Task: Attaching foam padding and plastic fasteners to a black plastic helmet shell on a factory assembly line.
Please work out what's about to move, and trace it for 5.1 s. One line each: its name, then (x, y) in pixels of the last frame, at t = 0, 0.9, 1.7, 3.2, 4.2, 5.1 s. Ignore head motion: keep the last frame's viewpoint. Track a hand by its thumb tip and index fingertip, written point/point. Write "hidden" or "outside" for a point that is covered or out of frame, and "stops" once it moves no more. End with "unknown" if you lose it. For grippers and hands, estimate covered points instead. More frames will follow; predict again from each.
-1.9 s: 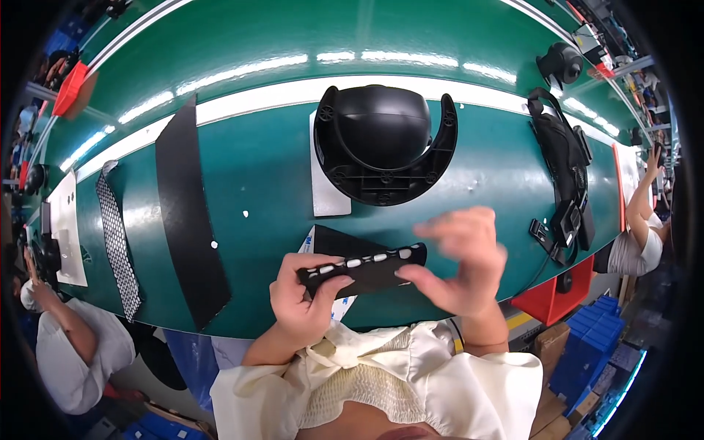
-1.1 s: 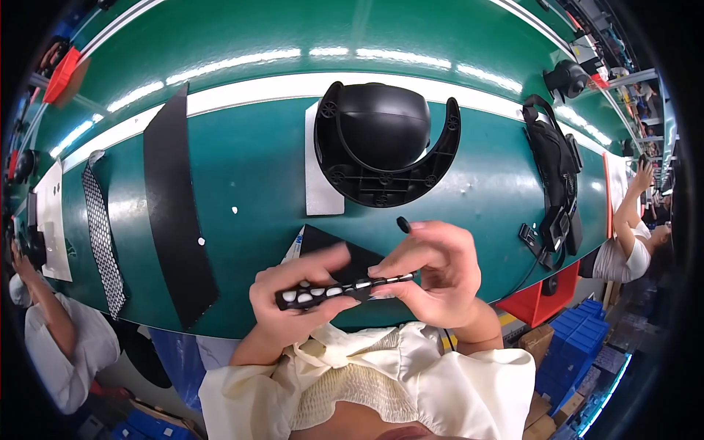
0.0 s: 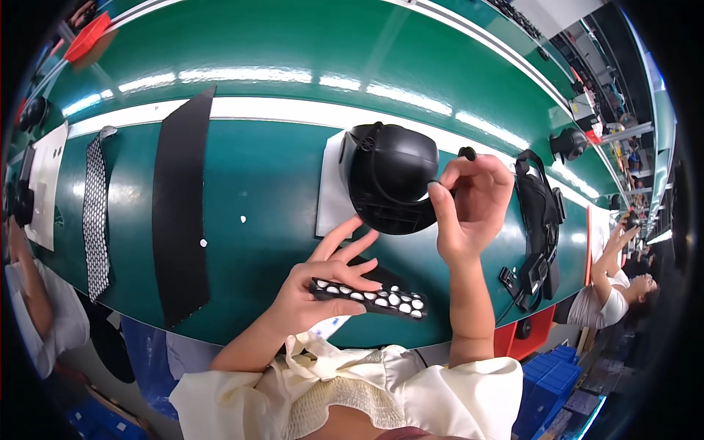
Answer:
black plastic helmet shell: (394, 176) (398, 188) (389, 195) (400, 193) (398, 190) (395, 186)
black sheet of round foam pads: (368, 298) (398, 276) (391, 286) (380, 285) (378, 283) (384, 281)
small round black foam pad: (466, 153) (474, 115) (396, 111) (466, 159) (460, 161) hidden
small round black foam pad: (432, 184) (443, 142) hidden (372, 151) stops
left hand: (363, 311)/(372, 289) (393, 295)/(399, 267) (386, 304)/(395, 274) (369, 300)/(373, 273) (365, 298)/(365, 268) (376, 291)/(381, 268)
right hand: (429, 185)/(472, 154) (443, 148)/(471, 120) (393, 158)/(406, 110) (473, 158)/(467, 157) (457, 189)/(463, 174) (403, 176)/(406, 124)

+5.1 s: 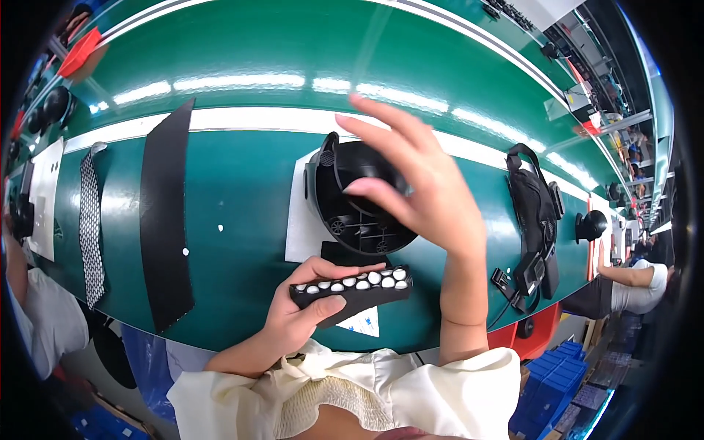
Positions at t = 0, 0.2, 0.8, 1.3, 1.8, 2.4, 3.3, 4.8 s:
black plastic helmet shell: (357, 198) (357, 198) (357, 198) (357, 198) (357, 198) (357, 198) (343, 188) (362, 189)
black sheet of round foam pads: (352, 289) (342, 284) (334, 303) (323, 306) (320, 303) (350, 300) (365, 311) (325, 306)
left hand: (343, 299)/(349, 276) (335, 298)/(338, 265) (331, 302)/(318, 289) (330, 303)/(316, 296) (322, 297)/(308, 292) (339, 298)/(327, 289) (358, 319)/(350, 303) (340, 305)/(341, 287)
right hand: (364, 178)/(361, 123) (371, 242)/(370, 181) (357, 304)/(361, 284) (370, 309)/(355, 288) (364, 302)/(348, 306) (372, 247)/(385, 235) (353, 226)/(364, 208) (369, 300)/(368, 289)

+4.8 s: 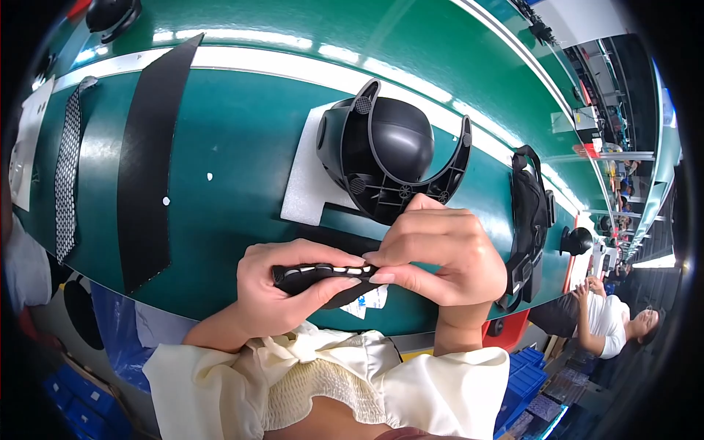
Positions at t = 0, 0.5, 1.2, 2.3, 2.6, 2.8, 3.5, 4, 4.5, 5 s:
black sheet of round foam pads: (330, 279) (337, 289) (363, 285) (355, 279) (356, 278) (356, 278) (357, 274) (350, 265) (350, 276) (362, 284)
left hand: (346, 280)/(352, 259) (357, 297)/(362, 276) (360, 305)/(378, 278) (355, 295)/(363, 262) unknown
right hand: (383, 278)/(383, 265) (370, 260)/(378, 235) (421, 195)/(424, 188) (425, 221)/(424, 181) (412, 226)/(403, 190) (413, 205)/(404, 193) (406, 192)/(418, 161) (381, 277)/(387, 243) (392, 285)/(395, 255) (392, 301)/(402, 282)

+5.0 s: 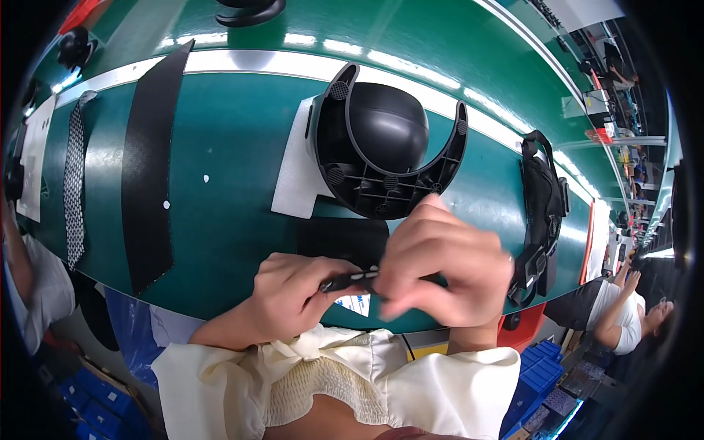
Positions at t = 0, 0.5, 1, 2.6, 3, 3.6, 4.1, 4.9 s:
black plastic helmet shell: (382, 144) (382, 144) (381, 137) (382, 136) (379, 136) (385, 128) (391, 130) (396, 132)
black sheet of round foam pads: (352, 282) (351, 266) (381, 290) (381, 288) (378, 284) (381, 281) (384, 271) (385, 269)
small round black foam pad: hidden hidden (407, 195) hidden (455, 198) (407, 236) (451, 169) (439, 174)
left hand: (356, 285)/(350, 266) (347, 271)/(351, 259) (359, 304)/(365, 289) (354, 303)/(358, 290) (353, 298)/(360, 284) (352, 298)/(362, 284) (357, 292)/(363, 277) (355, 292)/(359, 273)
right hand: (380, 301)/(390, 280) (390, 295)/(407, 294) (402, 216)/(420, 189) (416, 224)/(395, 225) (404, 244)/(422, 201) (396, 236)/(402, 236) (457, 172)/(455, 165) (450, 195)/(456, 177)

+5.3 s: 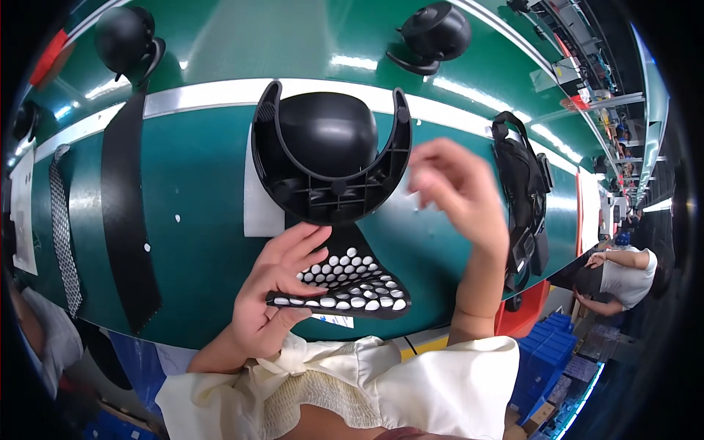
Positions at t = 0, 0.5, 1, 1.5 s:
black plastic helmet shell: (329, 154) (310, 160) (399, 12) (365, 15)
left hand: (311, 306)/(316, 292) (329, 311)/(337, 300) (332, 294)/(332, 285) (312, 284)/(311, 275)
right hand: (410, 178)/(410, 169) (362, 190)/(345, 176) (359, 47)/(366, 51) (367, 56)/(370, 46)

